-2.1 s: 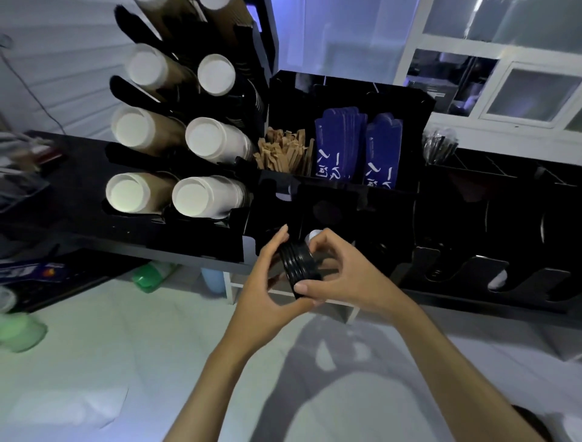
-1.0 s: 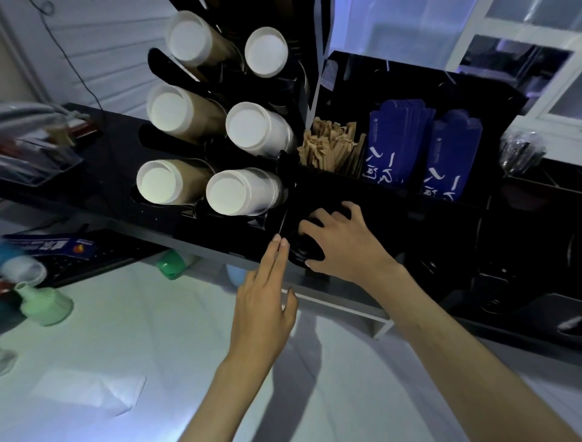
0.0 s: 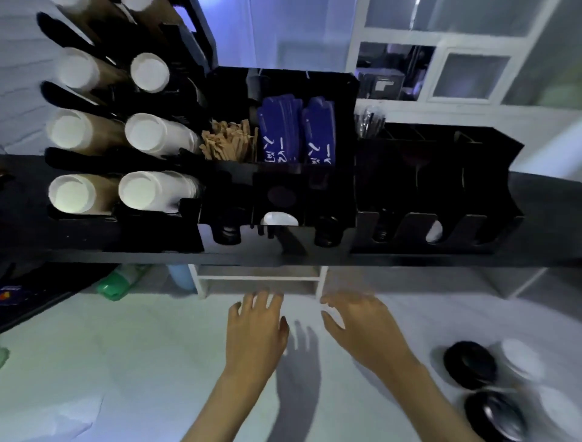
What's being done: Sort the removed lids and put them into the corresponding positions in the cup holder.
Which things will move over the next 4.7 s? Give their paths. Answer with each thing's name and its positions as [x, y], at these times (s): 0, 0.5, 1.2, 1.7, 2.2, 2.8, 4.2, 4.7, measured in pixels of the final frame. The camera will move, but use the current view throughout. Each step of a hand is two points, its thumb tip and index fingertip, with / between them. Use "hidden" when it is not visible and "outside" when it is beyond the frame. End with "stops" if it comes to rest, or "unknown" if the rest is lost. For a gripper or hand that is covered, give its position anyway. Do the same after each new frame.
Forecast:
stack of black lids: [470, 364] [470, 364] [463, 359] [530, 321] [517, 302] [542, 315] [511, 267] [524, 281]
left hand: [275, 337]/[272, 310] [360, 377]/[362, 359] [431, 385]/[428, 364] [533, 348]/[499, 292] [523, 331]/[488, 276] [542, 344]/[506, 287] [503, 300]/[459, 253] [507, 312]/[459, 263]
right hand: [327, 314]/[325, 304] [450, 381]/[448, 366] [457, 380]/[457, 345] [527, 325]/[496, 287] [506, 317]/[486, 283] [523, 323]/[502, 294] [490, 225]/[498, 193] [471, 242]/[464, 211]

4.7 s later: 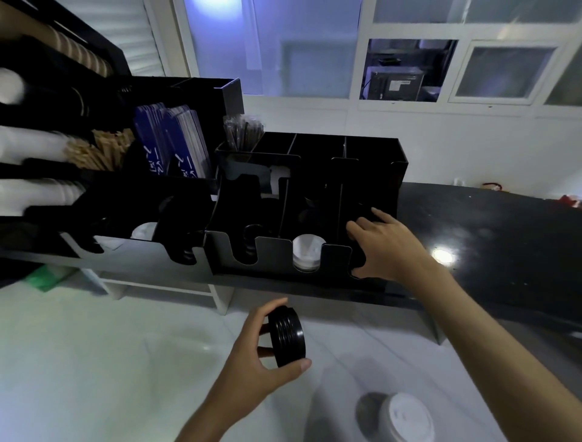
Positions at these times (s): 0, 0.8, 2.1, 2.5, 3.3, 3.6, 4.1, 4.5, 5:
stack of black lids: [286, 336] [310, 326] [234, 213] [245, 239] [253, 233] stops
stack of white lids: [406, 419] [406, 419] [406, 419] [406, 419] [406, 419] [406, 419] [406, 419] [393, 419] [396, 398]
left hand: [312, 367]/[285, 299] [335, 358]/[308, 283] [217, 267]/[216, 226] [215, 265]/[214, 226] [224, 278]/[219, 231] [251, 342]/[253, 303] [276, 441]/[287, 412] outside/[294, 417] [325, 440]/[328, 396]
right hand: [352, 273]/[352, 236] [319, 337]/[327, 316] [234, 236]/[240, 202] [245, 250]/[244, 217] [254, 258]/[255, 233] [305, 332]/[303, 297] outside/[389, 390] outside/[394, 396] [378, 411]/[399, 371]

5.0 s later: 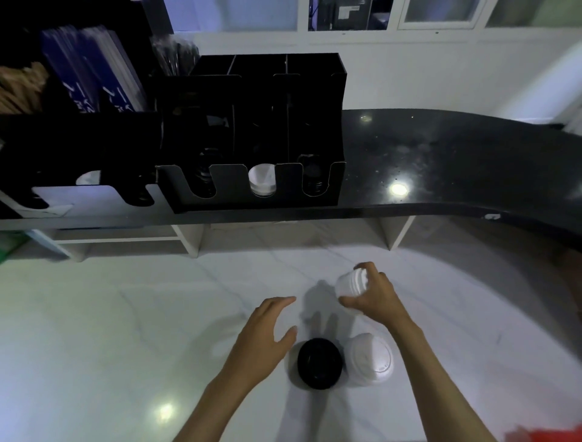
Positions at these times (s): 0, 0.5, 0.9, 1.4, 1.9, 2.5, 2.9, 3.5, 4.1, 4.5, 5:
stack of white lids: [352, 287] [297, 283] [281, 278] [269, 269] [223, 236] [209, 234] [212, 235] [206, 237] [121, 264] [6, 253] outside
left hand: [296, 325]/[295, 293] [310, 309]/[288, 255] [298, 303]/[273, 249] [286, 293]/[260, 243] [252, 249]/[217, 212] [238, 243]/[201, 219] [239, 245]/[202, 219] [233, 251]/[200, 213] [142, 288]/[115, 235] [30, 271]/[13, 226] outside
right hand: [339, 302]/[355, 270] [293, 286]/[307, 239] [279, 290]/[293, 236] [272, 276]/[282, 230] [246, 192]/[271, 146] [260, 179]/[263, 149] [257, 187]/[264, 167] [235, 199]/[235, 187] [113, 270]/[143, 236] [11, 246]/[56, 218] [35, 174]/[46, 139]

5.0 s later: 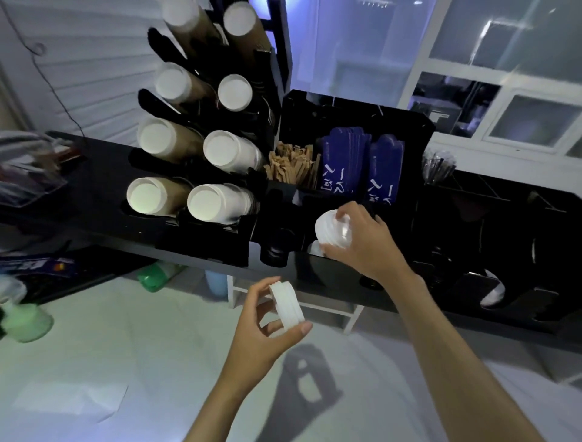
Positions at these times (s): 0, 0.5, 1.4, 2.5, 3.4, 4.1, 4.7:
stack of white lids: [287, 306] [287, 299] [353, 314] [493, 264] [488, 279] [497, 280] [497, 280]
left hand: [310, 327]/[281, 281] [305, 316]/[282, 274] [377, 344]/[353, 283] [436, 309]/[435, 259] [428, 308]/[434, 267] outside/[470, 415] outside
right hand: [320, 247]/[338, 218] [313, 266]/[319, 246] [364, 317]/[360, 302] [496, 291]/[506, 261] [498, 298]/[482, 275] outside outside

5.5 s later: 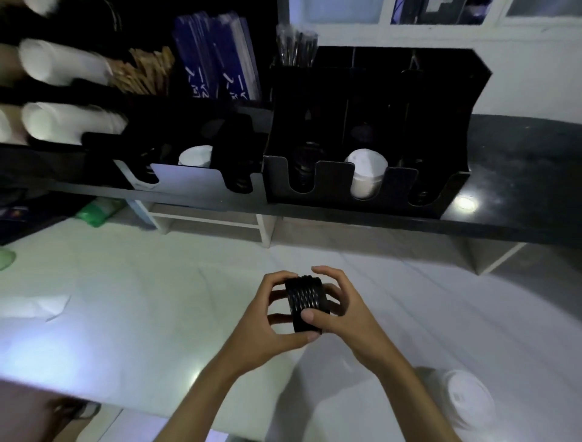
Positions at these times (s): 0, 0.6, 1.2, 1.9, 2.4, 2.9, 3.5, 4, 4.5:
stack of black lids: [306, 303] [156, 247] [98, 212] [143, 208] [142, 209] [108, 207] [109, 162] [130, 138] [144, 158]
left hand: [317, 332]/[298, 276] [183, 268]/[167, 228] [123, 225]/[117, 192] [152, 220]/[157, 193] [156, 221]/[151, 194] [131, 224]/[115, 188] [129, 200]/[88, 137] [132, 206]/[110, 161] [127, 206]/[111, 162]
right hand: [300, 312]/[312, 270] [176, 249]/[196, 219] [212, 168]/[232, 140] [235, 196]/[248, 162] [249, 192]/[248, 172] [223, 178]/[226, 166] [104, 177]/[132, 165] [131, 160]/[140, 131] [155, 177]/[157, 157]

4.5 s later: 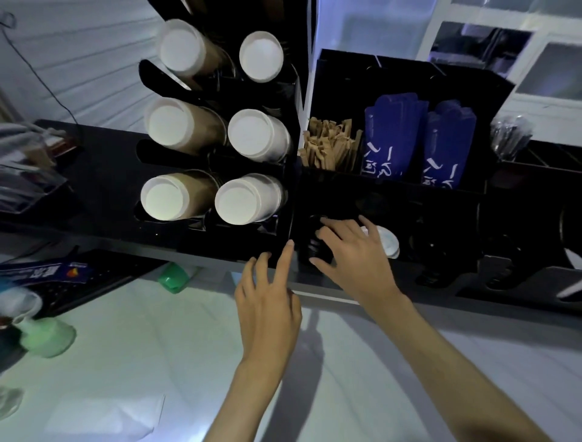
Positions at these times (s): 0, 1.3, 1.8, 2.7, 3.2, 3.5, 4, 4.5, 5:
left hand: [286, 295]/[283, 245] outside/[430, 436] outside outside outside outside outside outside outside
right hand: [316, 259]/[325, 237] outside outside outside outside outside outside outside outside

